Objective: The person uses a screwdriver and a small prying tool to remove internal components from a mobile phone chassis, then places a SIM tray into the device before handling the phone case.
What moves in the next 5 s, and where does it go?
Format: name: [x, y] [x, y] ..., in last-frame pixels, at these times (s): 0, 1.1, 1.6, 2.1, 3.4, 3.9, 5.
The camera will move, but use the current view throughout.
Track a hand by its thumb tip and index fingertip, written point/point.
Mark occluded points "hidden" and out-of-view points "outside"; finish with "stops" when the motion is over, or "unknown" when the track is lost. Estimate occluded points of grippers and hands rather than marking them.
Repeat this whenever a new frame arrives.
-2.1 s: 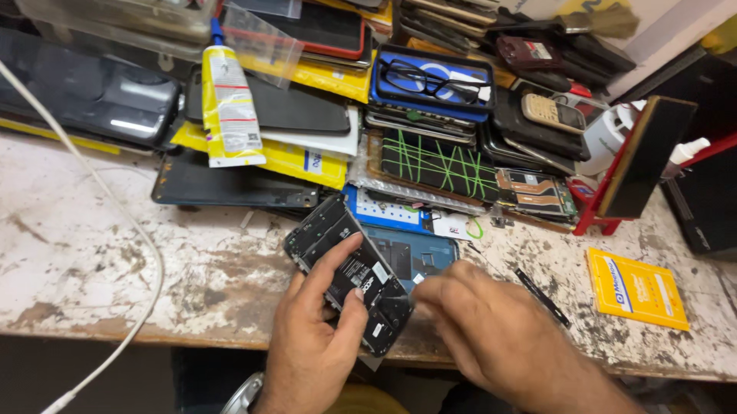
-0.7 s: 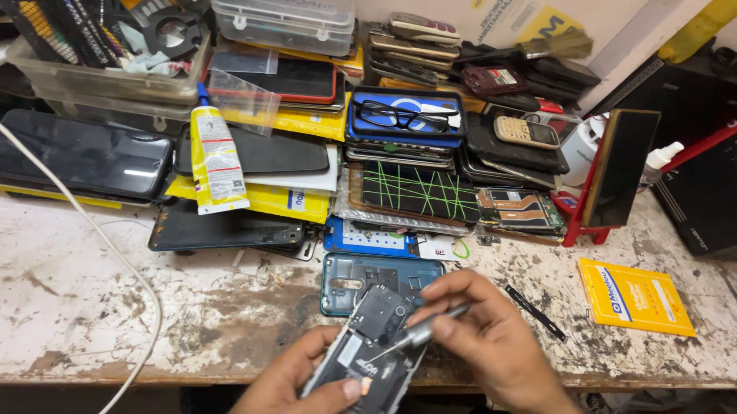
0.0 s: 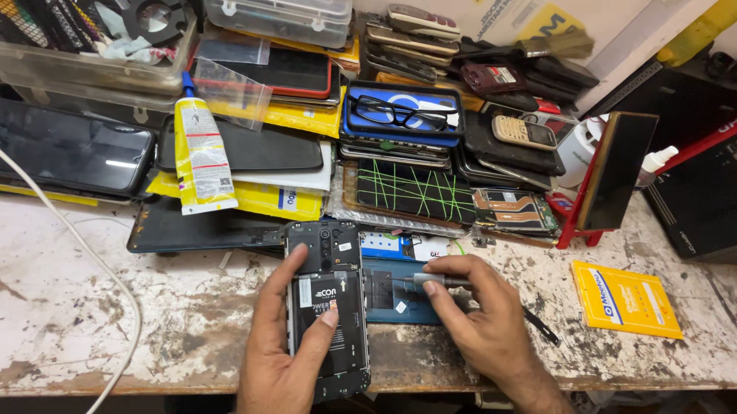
smartphone with exposed battery: [327, 308] [331, 302] [333, 305] [332, 308] [345, 317] [311, 285] [339, 308]
silver precision screwdriver: [431, 279] [414, 312] [411, 315] [408, 321] [410, 274] [447, 307] [368, 264]
left hand: [330, 317]/[302, 247] [346, 313]/[347, 309] [346, 315]/[347, 310] [345, 316]/[347, 307] [342, 334]/[360, 288] [311, 307]/[301, 242] [341, 326]/[357, 292]
right hand: [433, 288]/[436, 271] [425, 323]/[438, 303] [422, 326]/[433, 310] [419, 334]/[433, 319] [419, 300]/[436, 280] [458, 323]/[481, 307] [380, 285]/[391, 267]

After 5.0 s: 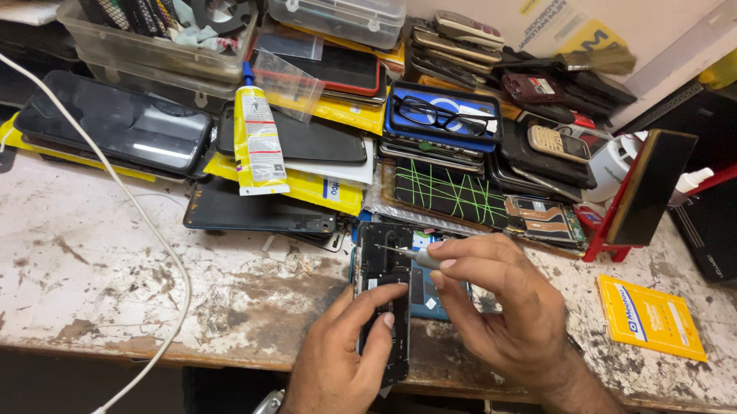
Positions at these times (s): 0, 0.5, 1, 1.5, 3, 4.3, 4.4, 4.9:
smartphone with exposed battery: [383, 301] [384, 298] [382, 298] [382, 300] [376, 298] [370, 291] stops
silver precision screwdriver: [427, 259] [407, 248] [396, 243] [401, 243] [392, 239] [458, 306] [454, 308] [444, 309]
left hand: [385, 318]/[401, 287] [386, 316]/[400, 286] [383, 321]/[399, 287] [386, 315]/[402, 289] [380, 313]/[392, 287] [391, 306]/[396, 288] [392, 307]/[395, 296] [380, 299]/[386, 294]
right hand: [434, 280]/[455, 262] [423, 272]/[428, 257] [421, 291]/[400, 258] [416, 243]/[411, 218] [396, 262]/[390, 233] [463, 318]/[487, 301] [459, 321]/[483, 303] [449, 324]/[470, 313]

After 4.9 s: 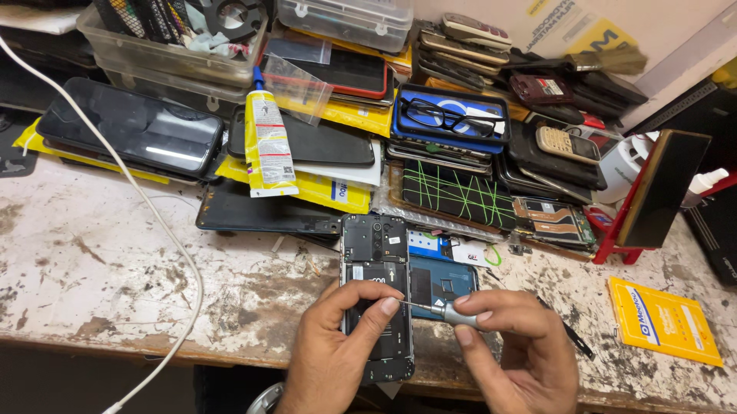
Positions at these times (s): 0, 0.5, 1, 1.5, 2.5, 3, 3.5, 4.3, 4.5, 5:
smartphone with exposed battery: [377, 297] [375, 296] [375, 296] [377, 298] [384, 312] [387, 314] [386, 313] [379, 315] stops
silver precision screwdriver: [457, 314] [454, 314] [453, 317] [453, 316] [512, 268] [467, 261] [457, 258] [447, 246] [451, 245] [441, 245]
left hand: [391, 302]/[398, 298] [388, 301]/[393, 297] [389, 303]/[393, 300] [389, 302]/[395, 300] [383, 314]/[362, 256] [387, 316]/[369, 262] [387, 316]/[366, 260] [385, 313]/[361, 263] stops
right hand: [462, 329]/[485, 318] [458, 330]/[483, 321] [455, 334]/[481, 326] [456, 334]/[479, 324] [519, 290]/[543, 268] [471, 282]/[491, 264] [465, 278]/[478, 263] [454, 265]/[453, 237] [459, 266]/[461, 241] [456, 253]/[477, 251]

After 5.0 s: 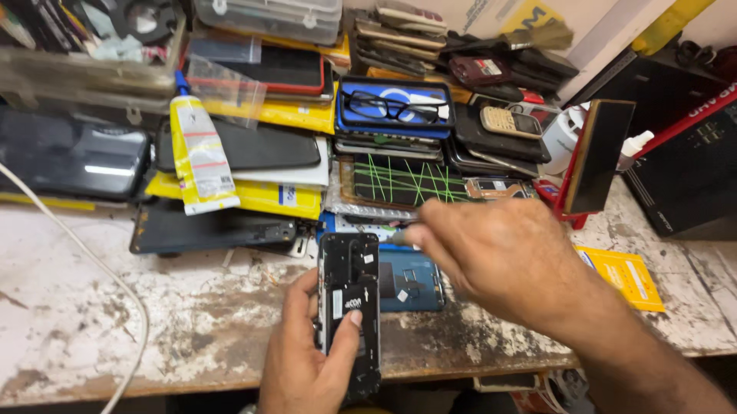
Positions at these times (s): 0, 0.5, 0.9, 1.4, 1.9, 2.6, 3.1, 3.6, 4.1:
smartphone with exposed battery: [350, 316] [343, 314] [322, 309] [311, 311] [343, 317] [326, 327] [334, 343] [296, 344] [273, 362]
silver precision screwdriver: [401, 237] [441, 223] [472, 272] stops
black SIM tray: [410, 276] [410, 276] [410, 276] [412, 277] [380, 306] hidden hidden hidden hidden
small white SIM card: [403, 296] [403, 296] [403, 296] [403, 296] hidden hidden [422, 340] [417, 322] hidden
left hand: [352, 313]/[327, 263] [343, 313]/[315, 262] [322, 307]/[258, 243] [311, 307]/[303, 272] [364, 320]/[361, 313] [345, 336]/[346, 324] [339, 353]/[304, 284] [297, 356]/[280, 300] [298, 375]/[286, 313]
right hand: [418, 243]/[439, 238] [449, 239]/[453, 225] [468, 288]/[479, 278] [420, 279]/[425, 274] [400, 311]/[389, 301] [414, 306]/[420, 303] [433, 349]/[435, 341] [429, 327]/[433, 319] [429, 304]/[431, 293]

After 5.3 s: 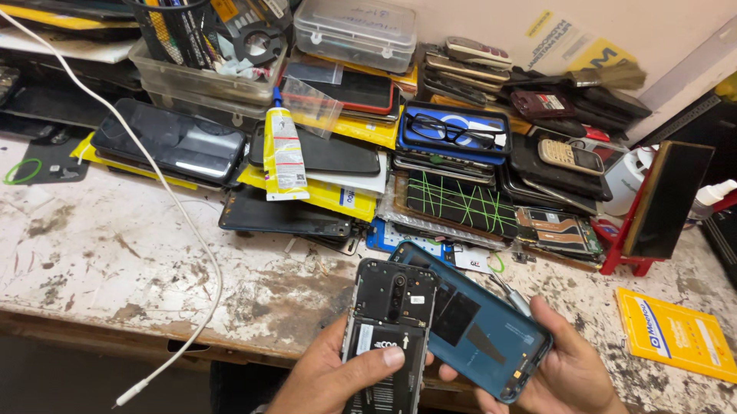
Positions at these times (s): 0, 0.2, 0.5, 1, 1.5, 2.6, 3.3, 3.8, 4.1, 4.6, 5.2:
smartphone with exposed battery: [387, 343] [380, 339] [375, 319] [376, 315] [392, 307] [398, 349] [439, 352] [443, 360] [459, 357] [424, 363] [442, 375]
teal phone back cover: [470, 322] [469, 317] [441, 302] [372, 311] [382, 306] [401, 344] [427, 357] [451, 357] [469, 354] [420, 332] [456, 361]
left hand: [392, 353]/[406, 321] [351, 309]/[394, 298] [320, 290]/[375, 256] [328, 290]/[372, 249] [340, 288]/[381, 240] [349, 326]/[377, 295] [438, 367]/[437, 341] [398, 373]/[404, 362] [398, 383]/[418, 370] [377, 389]/[385, 358] [416, 393]/[411, 364]
right hand: [535, 301]/[460, 301] [532, 316]/[461, 302] [444, 358]/[459, 285] [398, 387]/[404, 316] [394, 382]/[402, 316] [454, 342]/[447, 316] [447, 340]/[438, 338] [496, 298]/[478, 300] [526, 295]/[501, 297] [519, 343]/[495, 293] [488, 364]/[480, 348]

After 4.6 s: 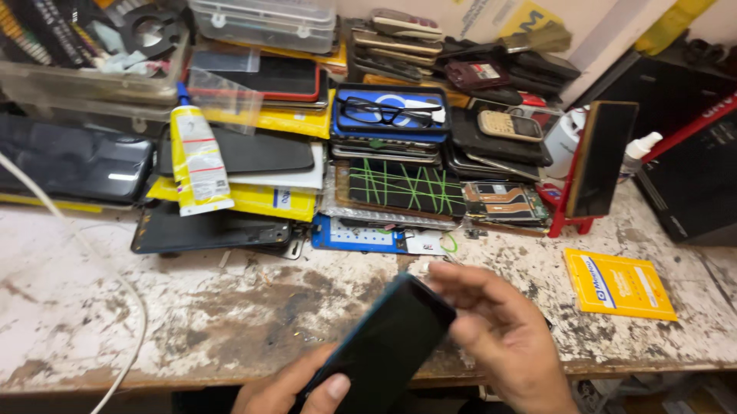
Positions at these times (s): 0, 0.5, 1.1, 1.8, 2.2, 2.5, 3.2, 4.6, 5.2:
smartphone with exposed battery: [380, 351] [398, 359] [307, 344] [341, 316] [376, 296] [375, 297] [385, 303] [389, 290] [389, 291]
teal phone back cover: [359, 329] [399, 351] [337, 267] [309, 299] [348, 287] [346, 288] [357, 277] [366, 278] [368, 279]
black SIM tray: hidden hidden [422, 330] [428, 319] [400, 329] [391, 336] [394, 329] [397, 319] [397, 320]
small white SIM card: hidden hidden [407, 322] [428, 315] [407, 317] [422, 298] [423, 314] [398, 313] [402, 313]
left hand: [340, 382]/[346, 351] [373, 382]/[368, 354] [280, 360]/[271, 327] [347, 353]/[349, 332] [388, 352]/[382, 335] [386, 349]/[378, 346] [389, 332]/[382, 331] [394, 326]/[389, 319] [391, 328]/[390, 314]
right hand: [459, 320]/[437, 274] [439, 340]/[431, 327] [448, 301]/[441, 290] [430, 321]/[431, 314] [412, 323]/[418, 316] [427, 311]/[432, 304] [430, 320]/[427, 311] [405, 317]/[400, 306] [412, 314]/[410, 308]

